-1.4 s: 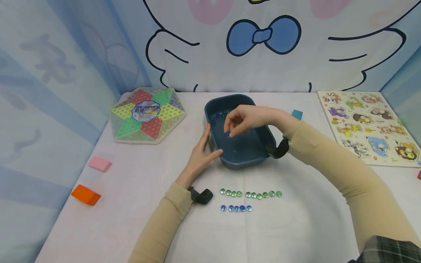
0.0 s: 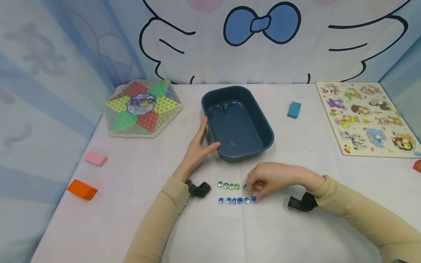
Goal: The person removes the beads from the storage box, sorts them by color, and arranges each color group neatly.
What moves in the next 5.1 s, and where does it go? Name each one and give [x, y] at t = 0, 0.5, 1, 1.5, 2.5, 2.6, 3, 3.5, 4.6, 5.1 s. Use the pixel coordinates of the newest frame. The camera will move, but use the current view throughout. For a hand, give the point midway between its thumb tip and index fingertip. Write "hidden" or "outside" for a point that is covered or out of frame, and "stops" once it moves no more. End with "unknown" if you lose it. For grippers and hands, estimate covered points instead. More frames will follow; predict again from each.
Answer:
right hand: [254, 199] [253, 200] [252, 194] [240, 168] [215, 111] [214, 111] [211, 112] [212, 115] [217, 121] [216, 123]

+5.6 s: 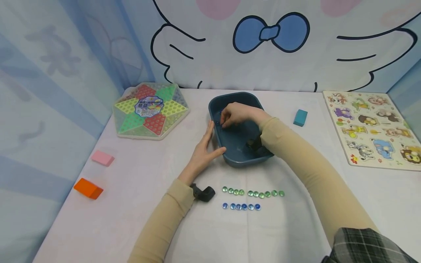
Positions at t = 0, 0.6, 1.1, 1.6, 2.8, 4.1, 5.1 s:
blue glass bead: [222, 126] [230, 121] [252, 152] [265, 190] [265, 206] stops
right hand: [224, 126] [233, 121] [253, 152] [266, 190] [265, 206] [231, 138] [219, 122]

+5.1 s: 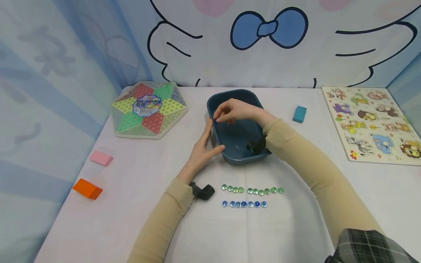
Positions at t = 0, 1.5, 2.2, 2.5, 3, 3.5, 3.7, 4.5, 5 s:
blue glass bead: hidden [216, 122] [218, 117] [224, 117] [236, 128] [253, 145] [261, 158] [274, 194] [272, 202]
right hand: [217, 121] [217, 122] [220, 118] [225, 118] [238, 129] [254, 147] [262, 160] [274, 195] [272, 203]

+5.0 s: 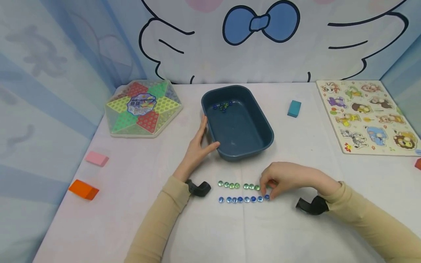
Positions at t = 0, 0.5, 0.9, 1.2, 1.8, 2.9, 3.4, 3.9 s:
right hand: [267, 198] [267, 197] [266, 197] [265, 196] [254, 165] [223, 110] [220, 109] [224, 110]

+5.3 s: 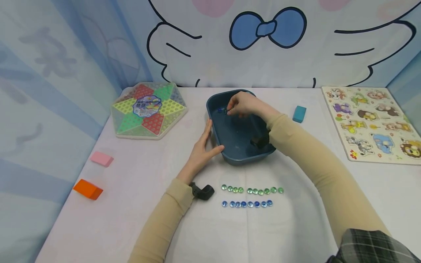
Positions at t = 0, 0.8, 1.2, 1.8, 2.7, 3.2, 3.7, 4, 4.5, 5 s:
blue glass bead: [227, 112] [234, 115] [245, 128] [259, 150] [276, 198] [277, 203] stops
right hand: [229, 113] [236, 116] [246, 128] [260, 152] [276, 199] [277, 204] [276, 203] [277, 198] [264, 168] [238, 114]

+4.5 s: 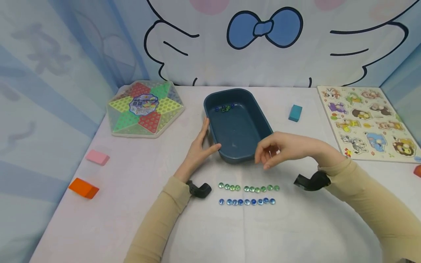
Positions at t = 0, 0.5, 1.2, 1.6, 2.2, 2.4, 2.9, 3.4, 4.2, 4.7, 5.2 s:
blue glass bead: [216, 110] [216, 110] [216, 110] [216, 110] [216, 110] [215, 111] [214, 112] [211, 115] [221, 102] [235, 102] [258, 127]
right hand: [261, 166] [236, 113] [220, 100] [219, 103] [218, 109] [217, 111] [215, 113] [211, 115] [222, 104] [237, 103] [258, 128]

